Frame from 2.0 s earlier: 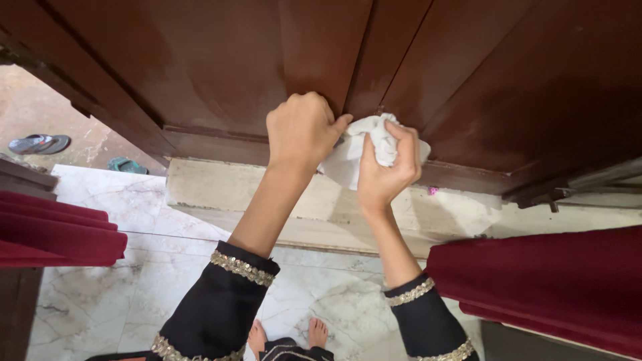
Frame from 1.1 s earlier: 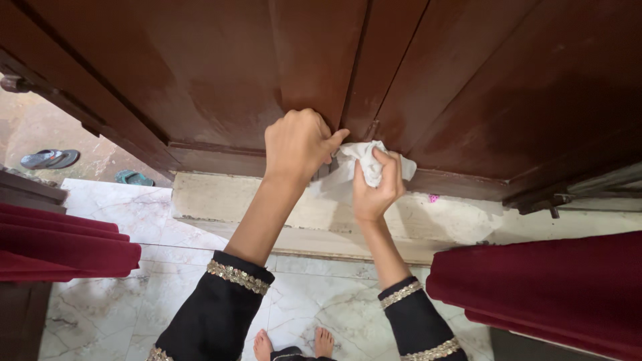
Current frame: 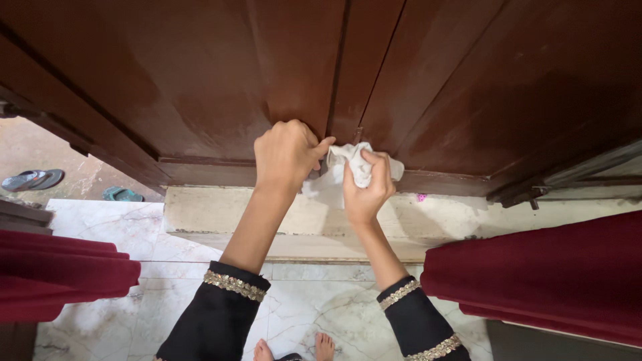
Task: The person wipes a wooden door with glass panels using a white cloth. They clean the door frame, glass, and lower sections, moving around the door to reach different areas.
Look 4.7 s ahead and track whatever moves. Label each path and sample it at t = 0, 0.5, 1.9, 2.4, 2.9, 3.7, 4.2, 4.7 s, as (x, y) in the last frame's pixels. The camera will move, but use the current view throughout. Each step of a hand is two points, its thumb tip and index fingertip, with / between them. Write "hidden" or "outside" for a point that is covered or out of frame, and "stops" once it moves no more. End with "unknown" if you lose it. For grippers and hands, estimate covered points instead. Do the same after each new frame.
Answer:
white cloth: (352, 164) (349, 172) (66, 146) (52, 141) (88, 168) (95, 166) (103, 158) (209, 213)
left hand: (328, 141)/(315, 159) (325, 142)/(310, 161) outside outside outside outside outside (149, 207)/(141, 209)
right hand: (349, 156)/(364, 150) (345, 166)/(357, 159) (66, 141)/(60, 132) (45, 130)/(39, 119) (86, 165)/(81, 151) (98, 163)/(97, 153) (96, 153)/(95, 147) (214, 218)/(209, 202)

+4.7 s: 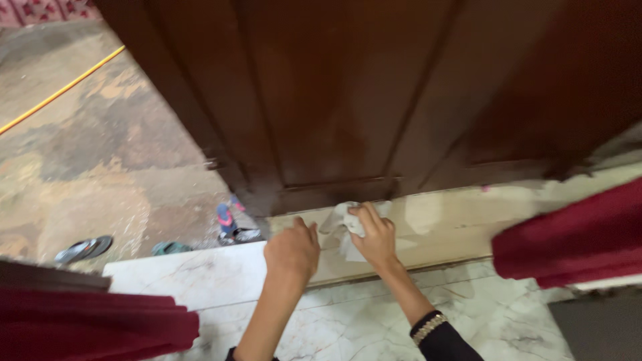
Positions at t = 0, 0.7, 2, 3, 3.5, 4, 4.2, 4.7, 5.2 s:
white cloth: (351, 223) outside outside outside outside outside outside outside outside
red and white curtain: (572, 239) outside outside outside outside outside stops
left hand: (313, 223)/(297, 229) outside outside outside outside outside outside stops
right hand: (353, 227)/(354, 212) outside outside outside outside outside outside outside outside

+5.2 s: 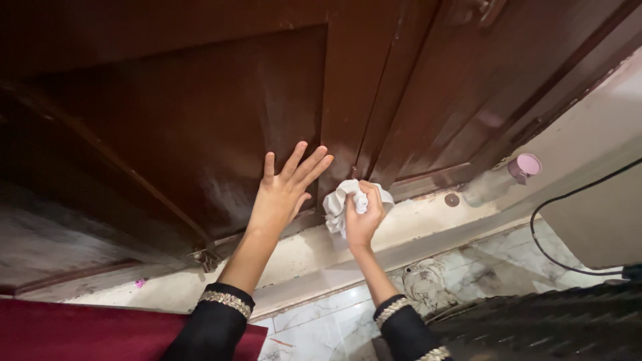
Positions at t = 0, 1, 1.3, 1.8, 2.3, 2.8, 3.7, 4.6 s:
white cloth: (349, 203) (352, 199) (411, 199) (494, 183) (483, 183) (421, 203) (419, 247) (485, 221)
clear bottle with pink lid: (504, 178) (504, 178) (504, 178) (504, 178) (515, 187) (445, 197) (446, 215) (437, 195)
left hand: (307, 194)/(331, 157) (307, 192)/(330, 156) (346, 188)/(377, 162) (460, 152)/(473, 128) (440, 150)/(467, 120) (442, 148)/(469, 119) (441, 212)/(470, 192) (428, 206)/(452, 172)
right hand: (352, 191)/(359, 184) (355, 193)/(361, 183) (440, 185)/(453, 182) (505, 161)/(564, 157) (504, 173)/(537, 163) (434, 193)/(479, 178) (420, 228)/(459, 209) (505, 215)/(513, 214)

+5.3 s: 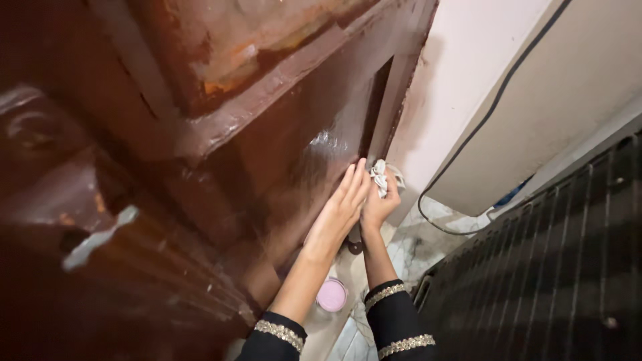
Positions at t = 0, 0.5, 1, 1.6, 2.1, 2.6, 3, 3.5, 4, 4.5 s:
white cloth: (382, 178) (381, 177) (376, 186) (375, 195) (376, 192) (375, 195) (379, 188) (376, 190) (389, 153) (371, 203)
right hand: (374, 177)/(382, 167) (377, 176)/(382, 165) (377, 177)/(379, 171) (376, 184)/(378, 179) (375, 181)/(378, 177) (374, 185)/(378, 181) (374, 178)/(378, 177) (374, 182)/(377, 178) (388, 153)/(396, 135) (369, 199)/(379, 179)

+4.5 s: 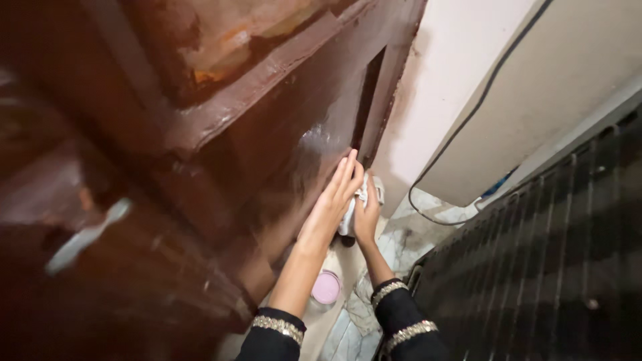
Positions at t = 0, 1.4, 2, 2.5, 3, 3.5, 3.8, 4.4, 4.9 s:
white cloth: (361, 197) (334, 356) (326, 325) outside hidden hidden hidden hidden hidden
clear bottle with pink lid: (324, 290) (320, 288) (334, 251) (334, 251) (334, 251) hidden hidden hidden hidden
left hand: (340, 197)/(348, 164) outside outside outside unknown
right hand: (360, 193)/(369, 172) (311, 327)/(344, 282) (316, 290)/(350, 258) outside unknown

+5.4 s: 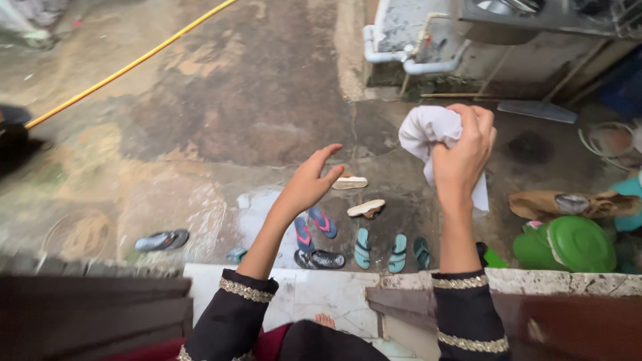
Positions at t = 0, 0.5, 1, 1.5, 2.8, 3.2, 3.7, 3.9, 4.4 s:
white cloth: (431, 135) (479, 92) (570, 131) outside outside outside outside outside outside
left hand: (341, 170)/(339, 147) (398, 105)/(405, 89) (489, 115)/(504, 103) (605, 163)/(634, 159) outside outside outside outside outside
right hand: (446, 139)/(450, 112) (489, 102)/(495, 71) (574, 142)/(605, 120) outside outside outside outside outside outside

